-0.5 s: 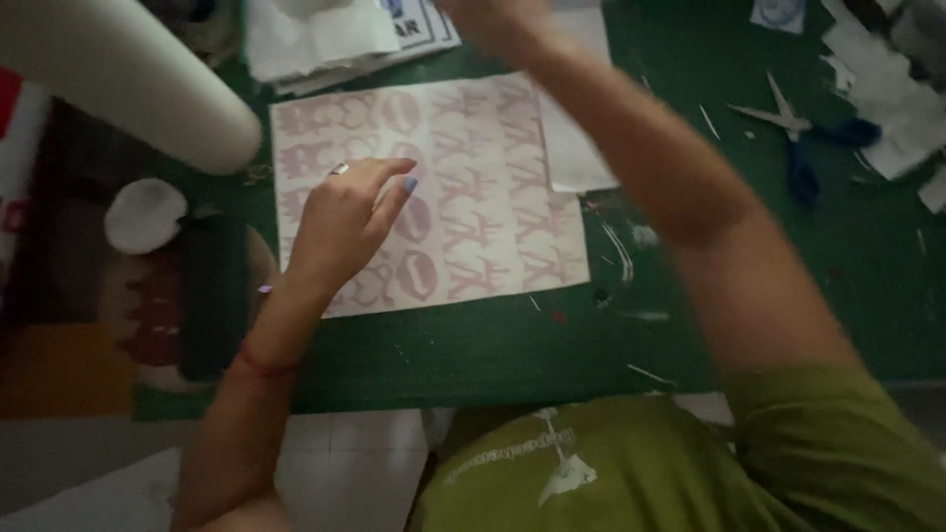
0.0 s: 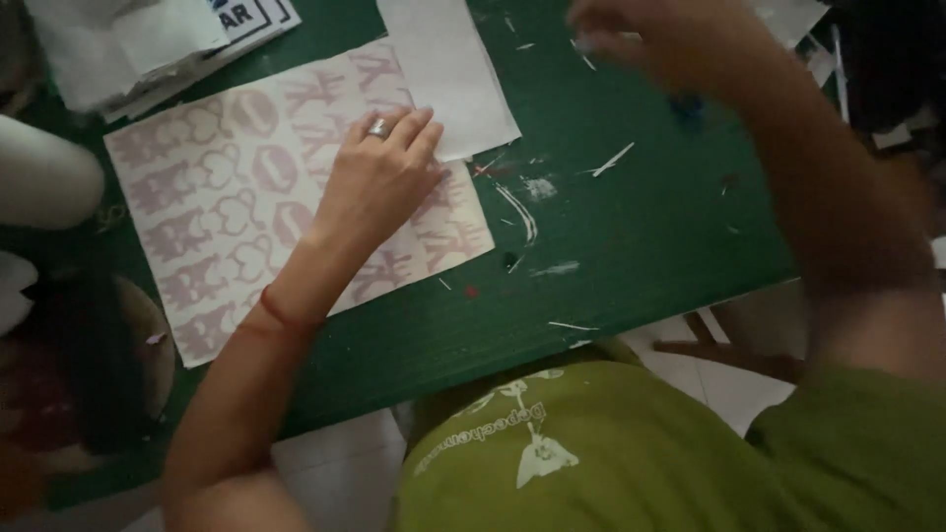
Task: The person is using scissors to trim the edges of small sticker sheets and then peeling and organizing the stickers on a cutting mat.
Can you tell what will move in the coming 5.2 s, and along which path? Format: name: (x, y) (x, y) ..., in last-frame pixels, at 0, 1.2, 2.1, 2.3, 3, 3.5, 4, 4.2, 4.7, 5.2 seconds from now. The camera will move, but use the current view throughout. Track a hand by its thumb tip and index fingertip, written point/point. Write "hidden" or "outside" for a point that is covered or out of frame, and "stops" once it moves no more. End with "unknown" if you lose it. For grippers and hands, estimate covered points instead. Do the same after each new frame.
white sticker sheet with grey peace signs, hearts and smileys: (448, 77) (437, 49) (409, 52) (416, 45) (455, 20) (456, 44) outside outside outside outside
blue-handled scissors: (683, 100) (683, 100) (683, 100) (683, 100) (683, 100) (683, 100) (683, 100) (683, 100) (618, 82) (623, 33)
left hand: (443, 164)/(441, 130) (412, 102)/(417, 90) (318, 73)/(328, 44) (286, 46)/(299, 21) (244, 71)/outside (474, 71)/(467, 32) (359, 16)/outside (342, 2)/outside outside/(390, 22) outside/(376, 1)
right hand: (586, 58)/(587, 32) (598, 142)/(589, 80) outside outside outside outside (559, 61)/(555, 35) (563, 90)/(549, 48) (597, 120)/(594, 92) (571, 88)/(574, 43)

